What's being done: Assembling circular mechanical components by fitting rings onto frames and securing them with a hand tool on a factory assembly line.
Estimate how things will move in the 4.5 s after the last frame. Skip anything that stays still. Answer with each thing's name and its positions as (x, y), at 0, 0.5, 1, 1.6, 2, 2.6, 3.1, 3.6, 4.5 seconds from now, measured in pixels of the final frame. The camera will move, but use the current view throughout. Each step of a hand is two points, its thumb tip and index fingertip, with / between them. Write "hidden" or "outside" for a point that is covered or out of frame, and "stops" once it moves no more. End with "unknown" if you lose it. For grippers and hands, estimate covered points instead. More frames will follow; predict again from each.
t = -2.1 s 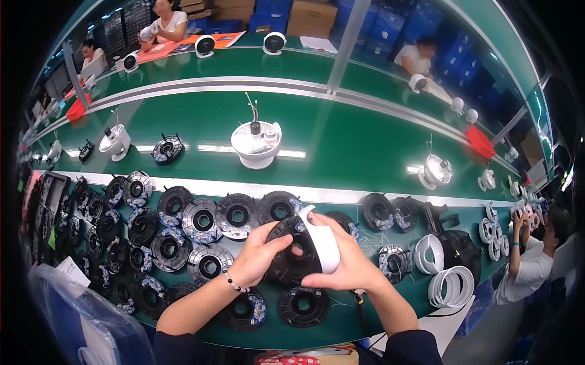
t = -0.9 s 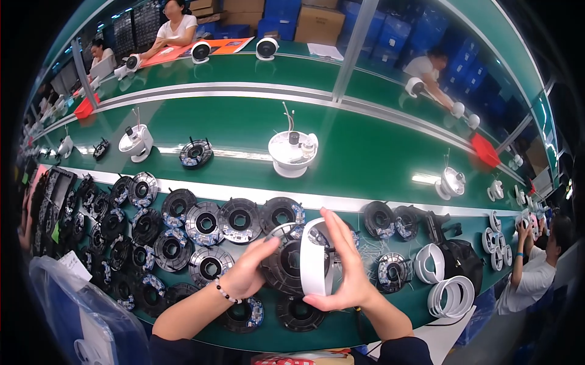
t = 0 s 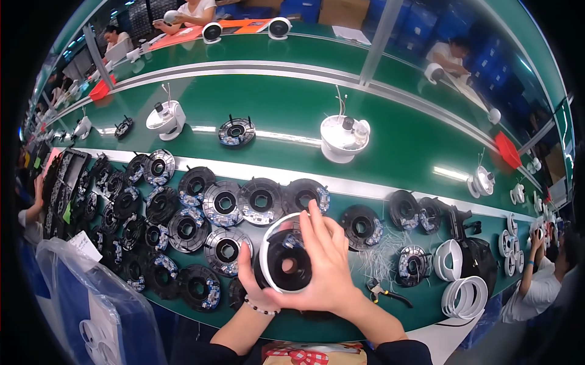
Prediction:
black round frame with circuit board: (289, 263) (291, 257) (302, 252) (320, 250) (360, 166) (407, 155) stops
white plastic ring: (291, 254) (302, 252) (303, 251) (320, 251) (364, 165) (410, 154) stops
black and yellow cutting pliers: (382, 293) (382, 293) (382, 293) (382, 293) (396, 295) (404, 295) (433, 169) (424, 157) (433, 165)
left hand: (238, 242)/(288, 224) (245, 248)/(288, 231) (237, 237)/(298, 219) (309, 275)/(322, 222) (320, 145)/(329, 151) (378, 146)/(371, 121) (394, 137)/(394, 139) (407, 136)/(406, 138) (419, 144)/(416, 146)
right hand: (275, 286)/(308, 212) (287, 287)/(316, 213) (277, 285)/(320, 217) (285, 288)/(341, 218) (363, 320)/(387, 281) (406, 323)/(420, 296) (428, 194)/(442, 170) (415, 177)/(433, 168) (428, 183)/(442, 174)

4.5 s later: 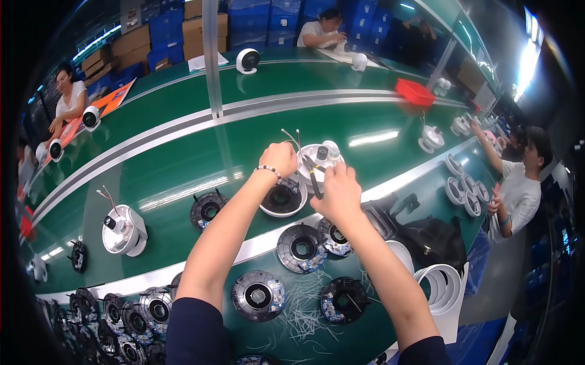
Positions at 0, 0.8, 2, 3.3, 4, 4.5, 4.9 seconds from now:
black and yellow cutting pliers: (315, 173) (413, 302) (330, 356) stops
black round frame with circuit board: (208, 210) (208, 210) (170, 346) (186, 354) (172, 350) outside outside
white plastic ring: (399, 258) (399, 258) (419, 241) (201, 341) (195, 340) outside outside
left hand: (292, 154)/(291, 156) (305, 264)/(312, 249) outside/(151, 335) outside/(179, 343) outside/(162, 344) outside/(162, 347) outside/(176, 336)
right hand: (319, 197)/(332, 177) (417, 337)/(426, 293) (414, 277)/(420, 272) outside/(155, 295) outside/(168, 304) outside/(172, 334) outside/(185, 339)

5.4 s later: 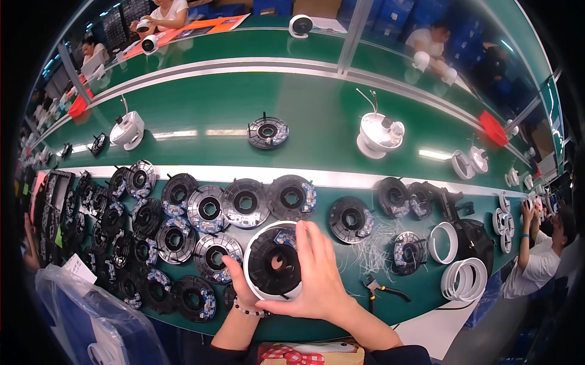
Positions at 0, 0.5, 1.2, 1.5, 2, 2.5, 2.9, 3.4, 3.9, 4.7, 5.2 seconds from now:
black and yellow cutting pliers: (378, 290) (378, 290) (378, 290) (378, 290) (378, 290) (378, 290) (412, 292) (493, 190) (449, 153) (455, 153) (482, 206)
black round frame with circuit board: (277, 261) (286, 261) (301, 259) (307, 260) (240, 168) (230, 143) (252, 145) stops
white plastic ring: (277, 262) (286, 263) (301, 261) (308, 263) (242, 166) (229, 142) (253, 144) stops
left hand: (215, 255)/(273, 231) (259, 267)/(296, 223) (256, 220)/(314, 218) (278, 217)/(325, 224) (217, 163)/(241, 152) (210, 127)/(214, 130) (237, 74)/(236, 70) (422, 135)/(420, 131) (434, 129)/(429, 128) (438, 130)/(434, 130) (383, 237)/(384, 234)
right hand: (265, 299)/(307, 222) (281, 306)/(319, 221) (310, 307)/(324, 216) (318, 306)/(327, 224) (356, 319)/(370, 273) (364, 326)/(391, 291) (395, 322)/(407, 295) (483, 227)/(497, 192) (443, 173)/(455, 159) (448, 172)/(457, 158) (480, 248)/(485, 213)

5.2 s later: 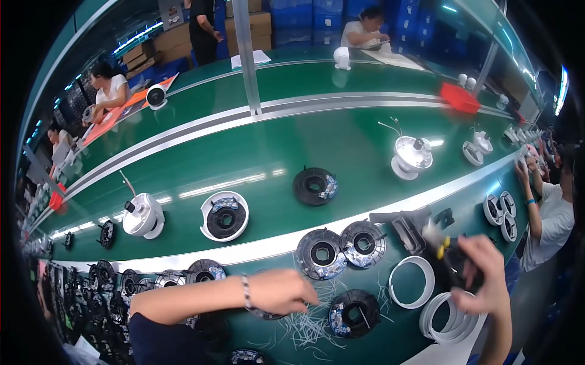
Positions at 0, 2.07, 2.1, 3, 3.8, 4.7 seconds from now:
black and yellow cutting pliers: (444, 248) outside stops
black round frame with circuit board: (225, 217) (284, 201) (284, 201) (184, 338) (207, 340) outside
white plastic ring: (224, 216) (284, 200) (284, 200) (185, 341) (207, 343) outside
left hand: (312, 308)/(316, 303) (271, 204)/(265, 196) (271, 206)/(266, 196) (155, 330)/(164, 317) (156, 330)/(175, 330) (185, 352)/(193, 352)
right hand: (456, 296)/(460, 243) outside outside (195, 331)/(197, 312) (223, 322)/(201, 314) outside/(188, 335)

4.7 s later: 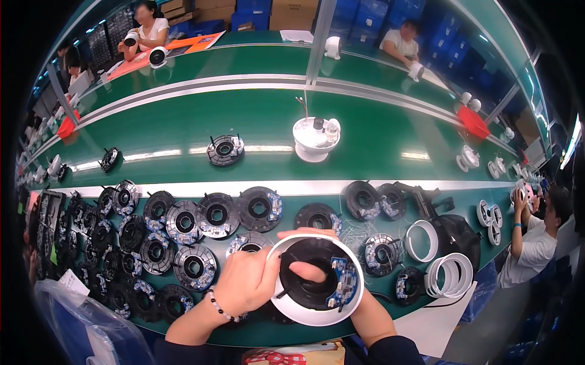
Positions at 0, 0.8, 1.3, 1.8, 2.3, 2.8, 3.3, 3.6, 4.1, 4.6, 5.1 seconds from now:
black and yellow cutting pliers: (377, 296) (377, 296) (377, 296) (368, 295) (389, 158) (373, 140) (383, 137) (449, 137) (342, 312) (345, 296) (345, 296)
black round frame with circuit board: (316, 274) (325, 264) (198, 146) (279, 139) stops
white plastic ring: (315, 279) (325, 269) (197, 145) (279, 138) stops
black round frame with circuit board: (225, 150) (225, 150) (225, 150) (225, 150) (225, 150) (225, 150) (225, 150) (225, 150) (312, 145) (320, 150) (222, 227)
white plastic ring: (421, 241) (421, 241) (421, 241) (421, 241) (421, 241) (421, 241) (421, 241) (421, 241) (421, 241) (421, 241) (419, 215)
left hand: (279, 257)/(277, 263) (292, 250)/(298, 254) (172, 141)/(180, 155) (203, 117)/(183, 124) (354, 128)/(352, 127) (363, 123)/(360, 122) (367, 113)/(365, 115) (356, 261)/(358, 256) (304, 136)/(295, 119) (308, 143)/(310, 141) (209, 240)/(198, 210)
right hand: (294, 270)/(282, 239) (323, 265)/(299, 226) (342, 333)/(366, 302) (366, 321)/(379, 296) (388, 193)/(402, 167) (369, 161)/(386, 152) (383, 158)/(395, 145) (447, 176)/(462, 155) (338, 339)/(361, 318) (436, 271)/(442, 263) (408, 232)/(413, 234)

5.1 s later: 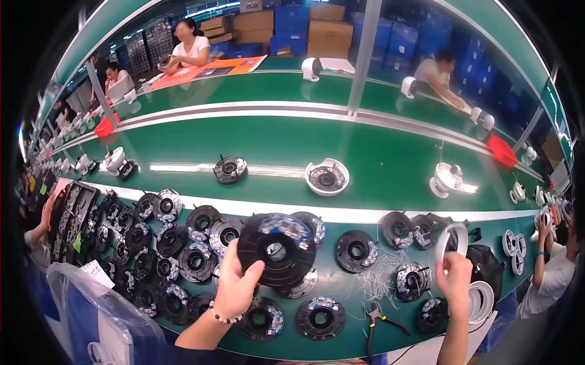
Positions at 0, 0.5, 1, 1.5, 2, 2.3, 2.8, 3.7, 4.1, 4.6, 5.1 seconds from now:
black round frame with circuit board: (276, 250) (279, 264) (275, 289) (264, 272) (292, 291) (286, 282) (290, 283) (298, 278) (299, 281) (301, 273) (282, 169)
white plastic ring: (452, 248) (272, 260) (271, 274) (299, 269) (303, 282) (288, 278) (295, 277) (296, 279) (298, 280) (301, 273) (283, 170)
left hand: (264, 261)/(256, 234) (254, 279)/(260, 262) (263, 297)/(261, 269) (258, 288)/(260, 258) (271, 287)/(277, 269) (239, 270)/(281, 256) (262, 283)/(288, 260) (248, 271)/(290, 250) (252, 269)/(299, 257) (287, 275)/(307, 251) (269, 158)/(279, 161)
right hand: (441, 264)/(445, 266) (255, 300)/(251, 284) (271, 319)/(271, 235) (300, 281)/(297, 228) (302, 320)/(317, 239) (278, 312)/(312, 241) (281, 312)/(321, 245) (283, 311)/(325, 244) (289, 312)/(322, 243) (293, 314)/(331, 245) (369, 352)/(393, 326)

